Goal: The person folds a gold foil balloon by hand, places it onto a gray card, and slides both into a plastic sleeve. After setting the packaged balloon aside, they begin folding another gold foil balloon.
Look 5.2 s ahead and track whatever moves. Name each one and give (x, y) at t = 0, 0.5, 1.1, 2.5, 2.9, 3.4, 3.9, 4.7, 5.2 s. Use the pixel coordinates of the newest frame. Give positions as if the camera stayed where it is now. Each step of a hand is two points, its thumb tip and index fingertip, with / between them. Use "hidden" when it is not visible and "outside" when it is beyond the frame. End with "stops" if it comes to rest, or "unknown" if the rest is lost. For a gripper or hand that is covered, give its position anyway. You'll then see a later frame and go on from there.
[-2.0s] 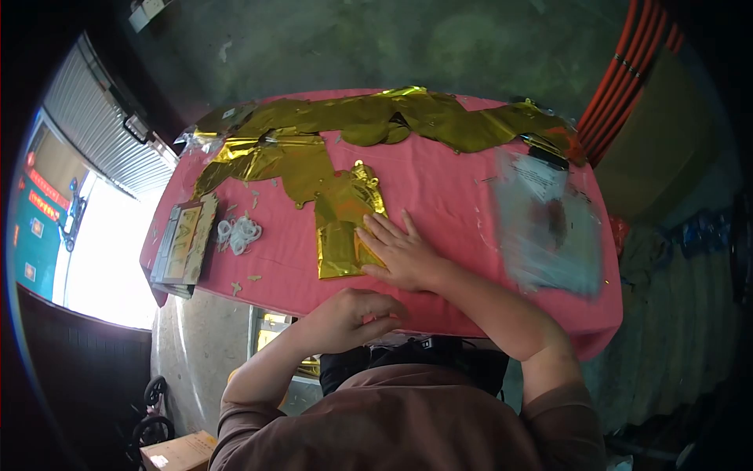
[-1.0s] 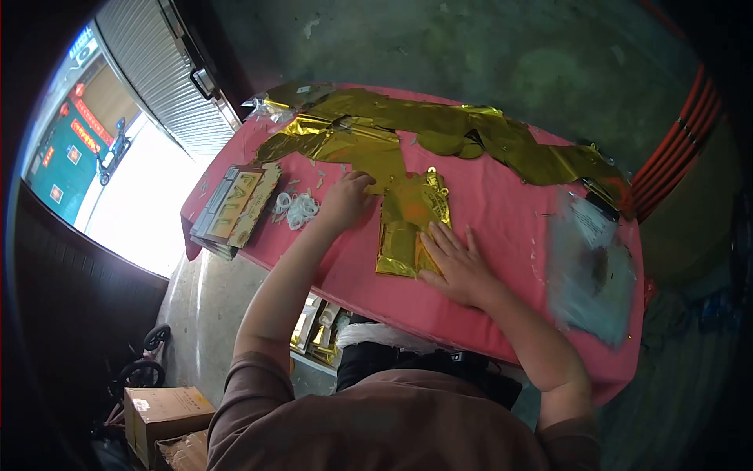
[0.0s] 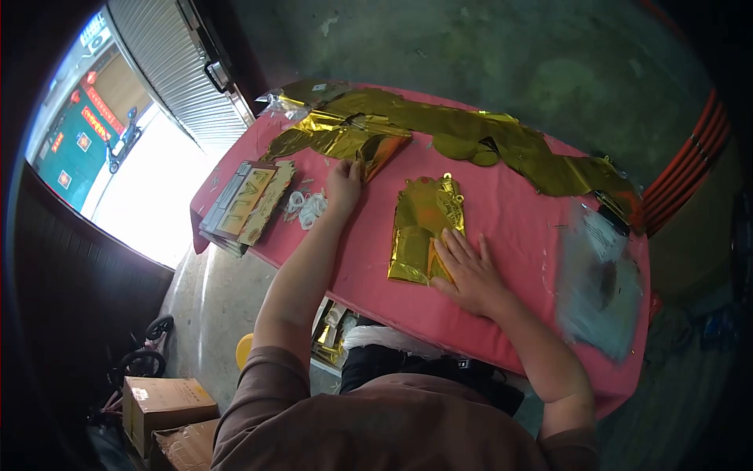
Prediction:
flat gold foil balloon with rounded lobe: (367, 144) (371, 146) (381, 149) stops
left hand: (356, 162)/(357, 167) (381, 174)/(377, 174) (383, 176)/(380, 175) (422, 277)/(425, 264) (400, 287)/(405, 267) (393, 250)/(392, 242) (392, 227)/(395, 220) (399, 213)/(384, 210) (400, 209)/(392, 210)

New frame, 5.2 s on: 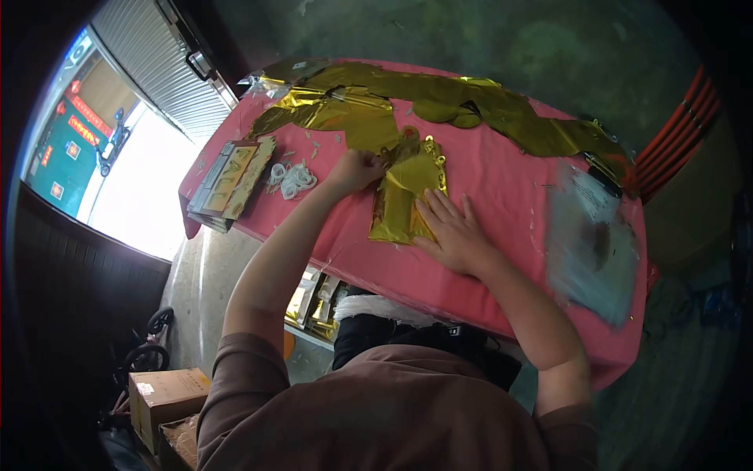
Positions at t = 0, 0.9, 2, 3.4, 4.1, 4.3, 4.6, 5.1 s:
gold foil balloon (folded): (408, 192) (417, 196) (424, 212) (427, 222) (428, 224) (427, 224) (428, 224) (428, 231)
left hand: (381, 174)/(373, 175) (386, 176)/(382, 177) (395, 189)/(394, 183) (398, 197)/(395, 199) (397, 206)/(385, 206) (399, 207)/(388, 206) (397, 211)/(390, 209) (394, 215)/(390, 207)
right hand: (418, 240)/(423, 200) (453, 197)/(451, 181) (463, 197)/(458, 202) (457, 206)/(458, 208) (455, 211)/(455, 210) (455, 211)/(455, 210) (456, 211)/(455, 209) (458, 219)/(458, 212)

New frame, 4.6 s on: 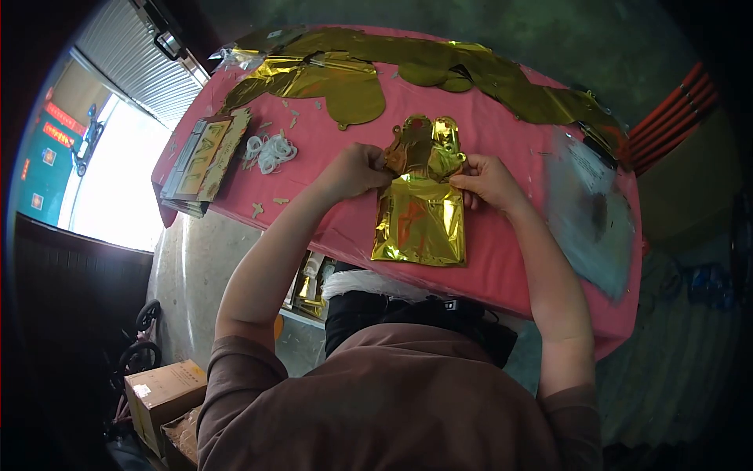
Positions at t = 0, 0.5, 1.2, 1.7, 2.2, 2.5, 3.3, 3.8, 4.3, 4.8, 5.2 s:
gold foil balloon (folded): (421, 193) (421, 201) (421, 230) (422, 232) (415, 233) stops
left hand: (386, 180)/(378, 177) (383, 184)/(379, 176) (385, 226)/(400, 205) (391, 257)/(403, 233) (393, 259)/(403, 237) (387, 251)/(401, 234) (384, 239)/(400, 211) unknown
right hand: (451, 179)/(450, 177) (453, 186)/(453, 180) (454, 216)/(455, 213) (471, 215)/(463, 209) (418, 233)/(419, 191) (413, 242)/(417, 191) (414, 240)/(420, 190) (428, 231)/(434, 187) (435, 218)/(431, 183) unknown

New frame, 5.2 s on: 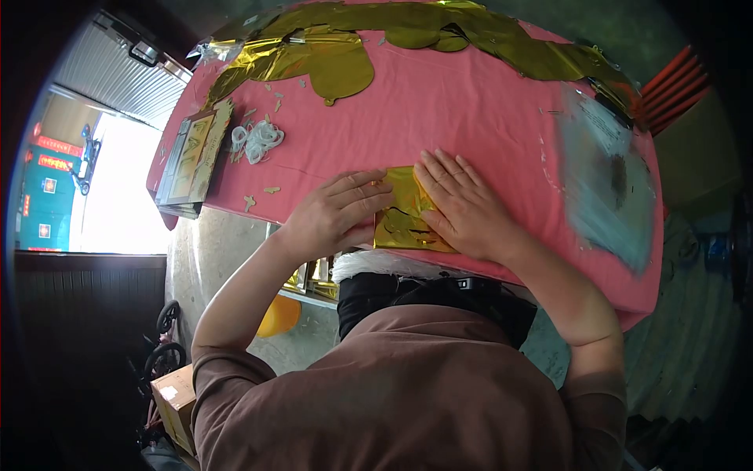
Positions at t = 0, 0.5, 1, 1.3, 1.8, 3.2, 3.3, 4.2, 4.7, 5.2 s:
gold foil balloon (folded): (416, 210) (418, 193) (430, 132) (434, 137) (433, 136) (433, 133) (437, 134) (429, 146) (431, 143) (494, 89)
gray card with printed front: (195, 154) (195, 154) (195, 154) (195, 154) (192, 155) (407, 167) stops
small white ribbon coil: hidden hidden hidden hidden hidden hidden hidden (260, 137) (228, 125) (413, 142)
left hand: (373, 230)/(391, 196) (374, 203)/(384, 184) (398, 159)/(411, 155) (292, 141)/(294, 137) (207, 160)/(209, 165) (362, 134)/(379, 140) (361, 136)/(378, 141) (262, 130)/(256, 128) (226, 122)/(227, 123) (405, 137)/(405, 136)
right hand: (427, 211)/(422, 163) (472, 155)/(455, 131) (466, 150)/(456, 149) (469, 151)/(463, 152) (469, 147)/(462, 149) (471, 147)/(467, 148) (471, 148)/(467, 148) (461, 154)/(459, 159) (464, 153)/(462, 154) (528, 117)/(523, 114)

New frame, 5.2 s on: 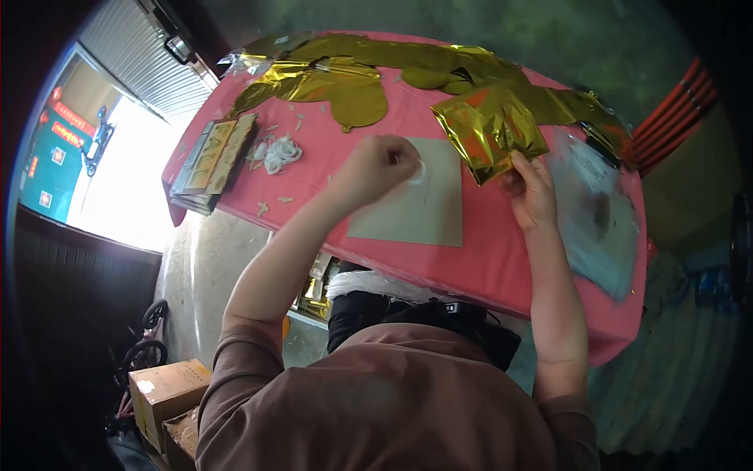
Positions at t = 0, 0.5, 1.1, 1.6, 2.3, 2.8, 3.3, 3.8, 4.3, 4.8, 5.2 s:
gold foil balloon (folded): (489, 130) (488, 132) (437, 176) (428, 189) (426, 191) (424, 191) (455, 195) (450, 207) (456, 195) stops
gray card with printed front: (408, 192) (408, 192) (408, 192) (408, 192) (408, 192) (413, 190) (449, 198) (448, 199) stops
small white ribbon coil: (416, 171) (438, 200) hidden hidden hidden hidden hidden hidden hidden hidden hidden
left hand: (410, 166)/(410, 165) (441, 205)/(438, 188) (360, 173)/(362, 159) (425, 215)/(435, 180) (429, 223)/(437, 180) (412, 221)/(415, 177) (441, 228)/(455, 186) (499, 195)/(512, 179) (558, 220)/(566, 212) (582, 224)/(586, 214) (577, 232)/(576, 231)
right hand: (517, 155)/(513, 153) (516, 154)/(512, 155) (472, 177)/(470, 181) (449, 182)/(448, 186) (448, 234)/(451, 159) (454, 219)/(462, 153) (451, 228)/(464, 171) (448, 235)/(460, 179) (453, 217)/(462, 174) (452, 223)/(463, 175) (452, 211)/(459, 174)

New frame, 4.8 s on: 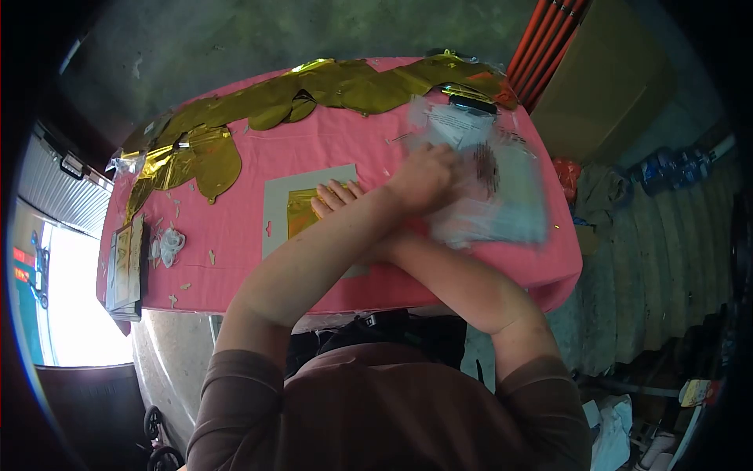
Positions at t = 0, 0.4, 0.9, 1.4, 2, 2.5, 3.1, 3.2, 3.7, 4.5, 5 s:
clear plastic sleeve: (473, 172) (468, 168) (441, 152) (210, 217) (204, 258) (222, 230) (209, 241) (213, 240) (222, 247) (231, 242) (231, 243)
left hand: (458, 190)/(460, 177) (456, 200)/(455, 200) (412, 89)/(418, 87) (188, 244)/(189, 237) (240, 257)/(234, 237) (264, 240)/(260, 211) (255, 254)/(251, 228) (255, 254)/(251, 230) (285, 273)/(261, 227) (249, 229)/(241, 229) (254, 228)/(246, 225)

